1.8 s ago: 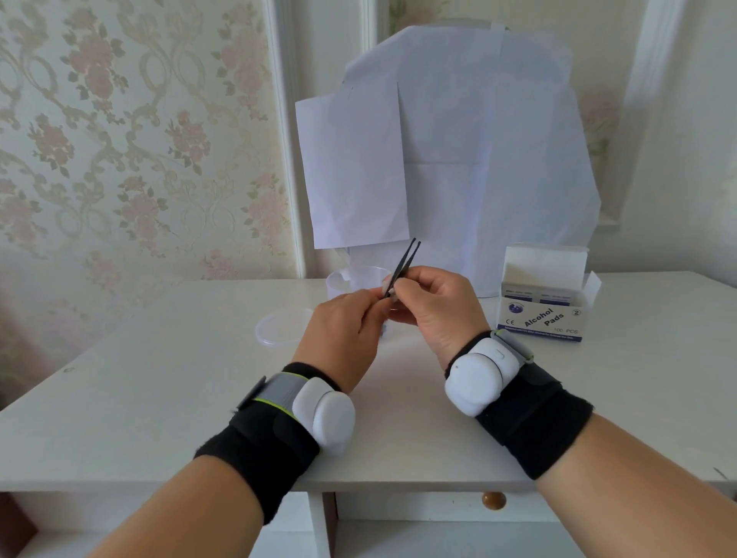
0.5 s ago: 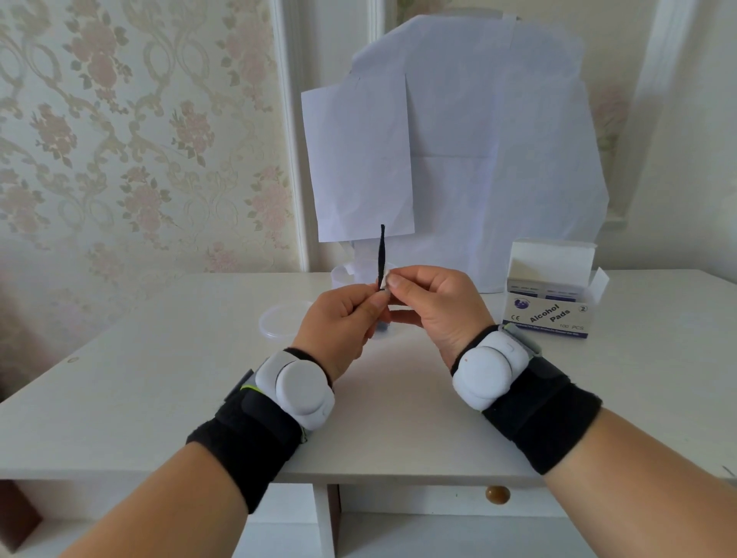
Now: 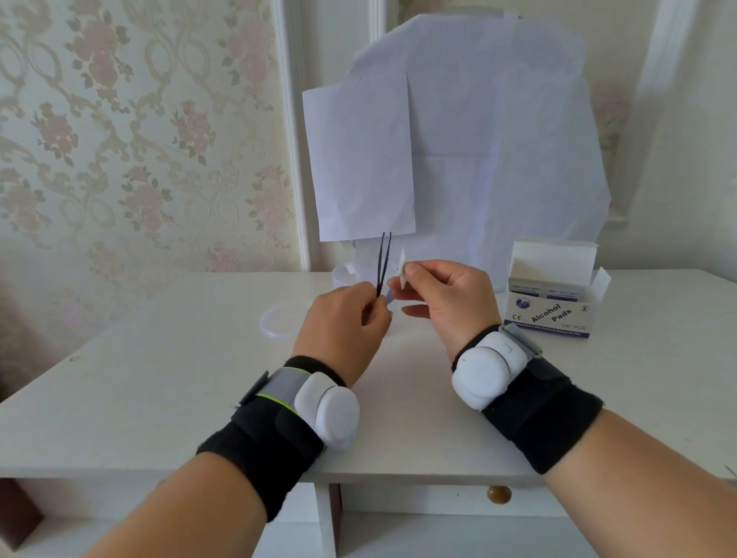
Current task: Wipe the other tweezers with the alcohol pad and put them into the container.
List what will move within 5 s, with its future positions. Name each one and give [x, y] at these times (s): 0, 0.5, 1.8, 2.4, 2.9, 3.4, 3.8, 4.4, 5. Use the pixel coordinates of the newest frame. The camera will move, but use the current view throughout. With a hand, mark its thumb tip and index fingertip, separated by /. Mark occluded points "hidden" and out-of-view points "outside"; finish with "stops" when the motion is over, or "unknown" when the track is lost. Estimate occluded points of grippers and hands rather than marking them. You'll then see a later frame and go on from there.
black tweezers: [382, 265] [387, 262] [389, 273] [389, 270] [405, 283] [399, 277] [402, 277] [391, 263] [397, 278]
white alcohol pad: [402, 269] [387, 278] [392, 265] [390, 278] [413, 269] [407, 268] [414, 263] [395, 259] [405, 251]
left hand: [378, 298]/[361, 322] [381, 305]/[371, 322] [388, 298]/[384, 324] [389, 296]/[391, 326] [392, 307]/[387, 329] [387, 299]/[383, 323] [386, 300]/[388, 321] [376, 288]/[389, 313] [385, 303]/[402, 326]
right hand: [412, 269]/[399, 279] [389, 282]/[380, 288] [397, 267]/[390, 277] [388, 284]/[375, 285] [419, 272]/[405, 286] [407, 281]/[390, 293] [421, 260]/[403, 274] [396, 262]/[384, 276] [410, 257]/[389, 266]

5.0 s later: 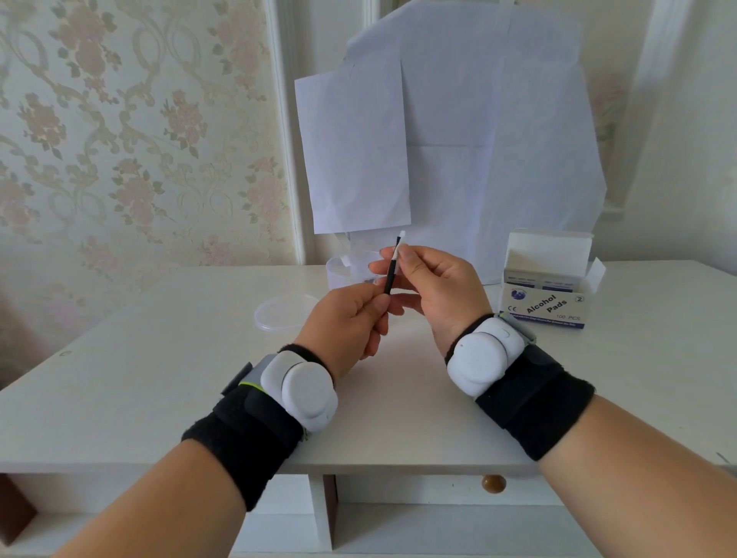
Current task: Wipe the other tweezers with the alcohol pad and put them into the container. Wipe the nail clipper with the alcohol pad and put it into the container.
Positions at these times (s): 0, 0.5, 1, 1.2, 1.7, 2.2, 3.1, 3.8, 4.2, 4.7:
black tweezers: [391, 269] [402, 278] [383, 249] [386, 241] [373, 267] [370, 260] [411, 292] [406, 309] stops
white alcohol pad: [400, 242] [418, 244] [384, 259] [383, 258] [378, 255] [397, 243] [429, 276] [422, 268] [422, 272] [428, 282]
left hand: [380, 295]/[397, 317] [382, 299]/[402, 309] [370, 285]/[378, 314] [376, 283]/[387, 305] [351, 265]/[369, 254] [337, 256]/[352, 272] [331, 259]/[346, 295] [348, 271]/[353, 288] [337, 273]/[344, 270] [362, 296]/[329, 259]
right hand: [404, 248]/[383, 257] [422, 252]/[402, 261] [378, 269]/[372, 280] [383, 262]/[381, 282] [385, 259]/[376, 263] [396, 252]/[392, 252] [434, 281]/[442, 311] [424, 276]/[431, 304] [427, 279]/[412, 259] [431, 287]/[425, 274]

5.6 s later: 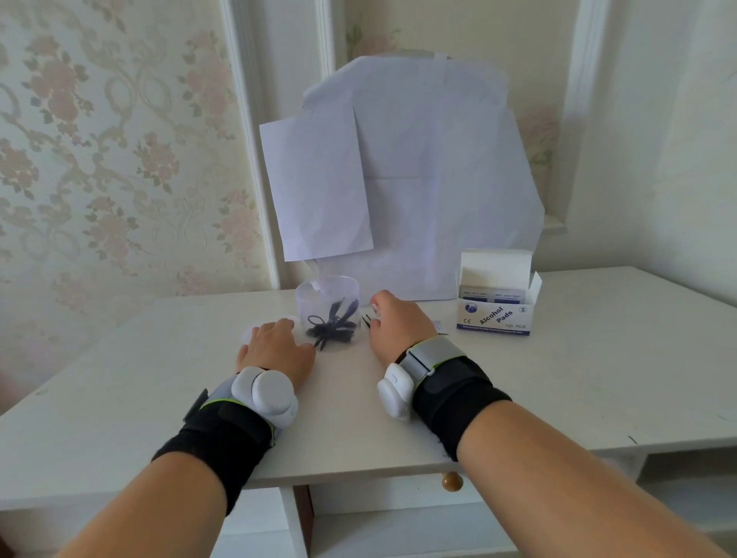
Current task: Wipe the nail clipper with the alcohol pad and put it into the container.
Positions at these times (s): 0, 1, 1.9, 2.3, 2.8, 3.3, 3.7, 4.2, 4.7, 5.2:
black tweezers: [367, 321] [367, 321] [367, 321] [367, 321] [367, 328] [356, 277] [337, 293] [335, 299] [343, 284] [343, 284]
white alcohol pad: hidden hidden hidden hidden [300, 322] [323, 315] [321, 305] [341, 284] [403, 267] hidden
left hand: [302, 341]/[289, 318] [338, 319]/[333, 305] [302, 309]/[303, 312] [305, 308]/[306, 312] [309, 309]/[308, 314] [319, 313]/[318, 319] [314, 309]/[313, 311] [317, 305]/[318, 307] [326, 302]/[336, 274] [341, 303]/[354, 277]
right hand: [379, 319]/[376, 302] [361, 298]/[349, 289] [399, 312]/[402, 303] [385, 324]/[392, 322] [380, 329]/[384, 326] [368, 281]/[368, 284] [342, 290]/[342, 287] [345, 281]/[349, 281] [405, 269]/[400, 274] [406, 299]/[409, 304]

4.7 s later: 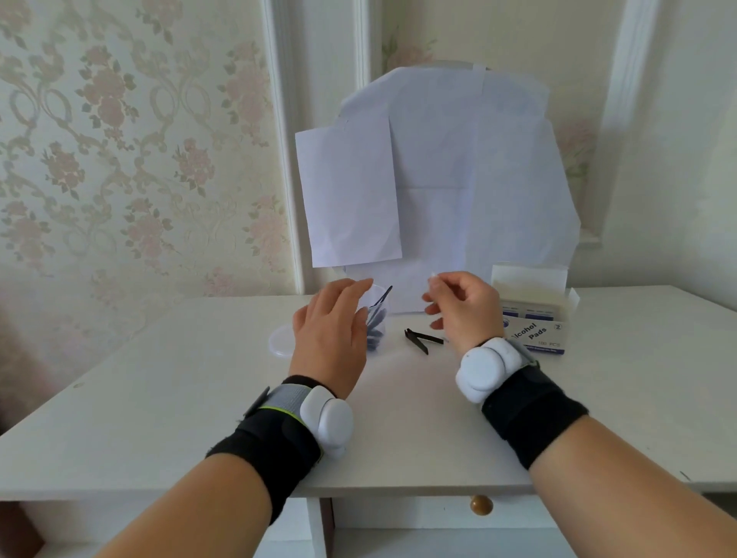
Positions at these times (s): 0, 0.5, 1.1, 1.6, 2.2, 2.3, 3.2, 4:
white alcohol pad: [434, 278] hidden hidden hidden hidden hidden [397, 304] [399, 308]
black nail clipper: [421, 339] [421, 339] [417, 336] [421, 303] [377, 292] [372, 296] [371, 309] [368, 311]
left hand: [355, 310]/[367, 283] [370, 312]/[384, 286] [395, 311]/[397, 271] [392, 301]/[386, 287] [378, 292]/[382, 302] [376, 291]/[377, 299] [393, 299]/[398, 302] [388, 302]/[392, 314]
right hand: [436, 280]/[431, 285] [435, 310]/[437, 316] [429, 333]/[432, 338] [430, 300]/[435, 306] [398, 292]/[401, 297] [410, 290]/[401, 284] [398, 298]/[393, 293] [407, 294]/[394, 296]

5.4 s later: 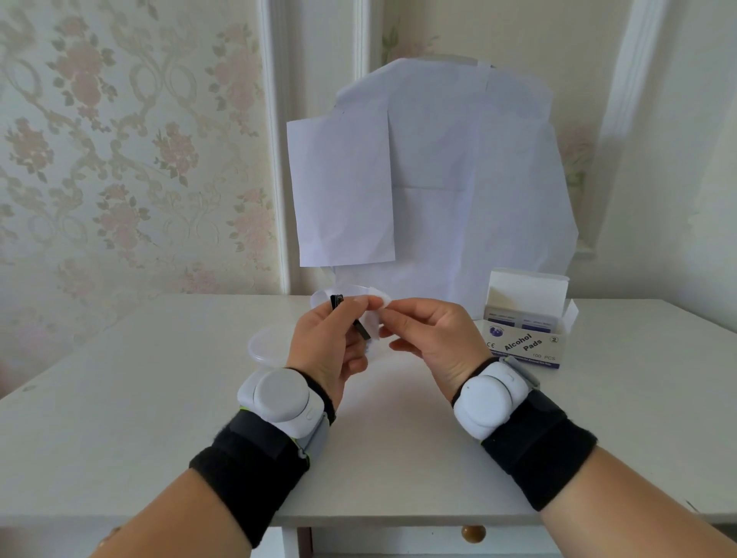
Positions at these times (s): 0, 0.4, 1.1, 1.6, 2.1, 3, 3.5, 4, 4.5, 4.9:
white alcohol pad: [378, 304] [385, 317] [380, 311] [376, 322] [381, 314] [389, 302] [378, 306] [380, 303] [388, 307] [387, 313]
black nail clipper: [349, 315] [361, 320] [372, 321] [369, 340] [385, 319] [370, 306] [369, 290] [373, 290] stops
left hand: [366, 305]/[381, 308] [376, 301]/[381, 319] [362, 297]/[383, 304] [375, 294]/[395, 291] [390, 302]/[400, 294] [358, 285]/[374, 286] [378, 295]/[382, 287] [375, 295]/[377, 290] [362, 287]/[374, 277] [376, 296]/[384, 291]
right hand: [383, 314]/[376, 312] [388, 307]/[382, 306] [380, 317]/[384, 319] [373, 314]/[367, 313] [390, 305]/[382, 306] [398, 299]/[393, 298] [377, 304]/[371, 313] [373, 303]/[376, 313] [388, 302]/[381, 310] [389, 300]/[382, 305]

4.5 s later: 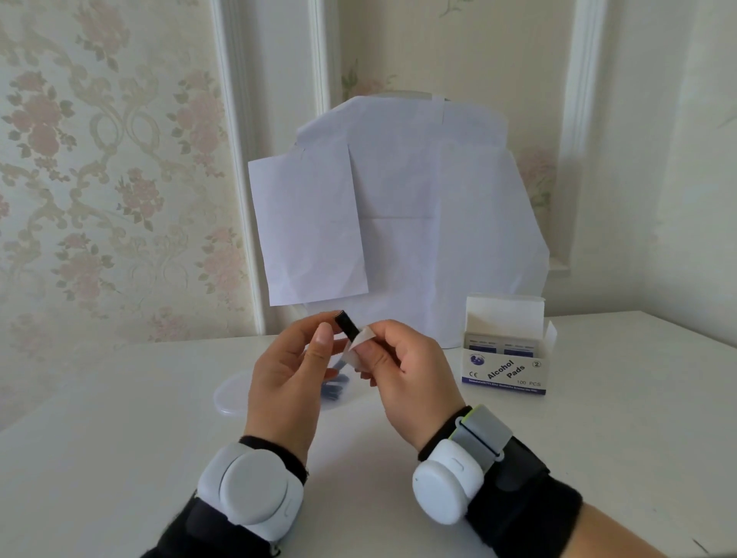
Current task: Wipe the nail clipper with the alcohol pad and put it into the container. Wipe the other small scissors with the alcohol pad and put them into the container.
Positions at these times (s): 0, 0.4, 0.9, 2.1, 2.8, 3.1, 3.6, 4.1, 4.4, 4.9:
white alcohol pad: [357, 346] [356, 353] [372, 323] [401, 331] [425, 328] hidden hidden hidden hidden hidden
black nail clipper: [348, 329] [345, 327] [361, 341] [320, 332] [314, 366] stops
small black scissors: hidden hidden hidden hidden [428, 390] [433, 401] [442, 420] [379, 428] [395, 444] [366, 371]
left hand: [326, 327]/[340, 315] [343, 335]/[351, 329] [354, 345]/[356, 346] [298, 333]/[311, 326] [304, 333]/[298, 322] [327, 338]/[335, 339] [383, 385]/[387, 392] [371, 388]/[381, 395] [367, 381]/[377, 387] [363, 380]/[370, 369]
right hand: [357, 340]/[349, 350] [358, 338]/[350, 344] [370, 324]/[358, 325] [401, 310]/[396, 329] [426, 313]/[427, 331] [424, 340]/[415, 350] [440, 398]/[456, 406] [385, 417]/[390, 404] [373, 412]/[400, 412] [372, 350]/[372, 370]

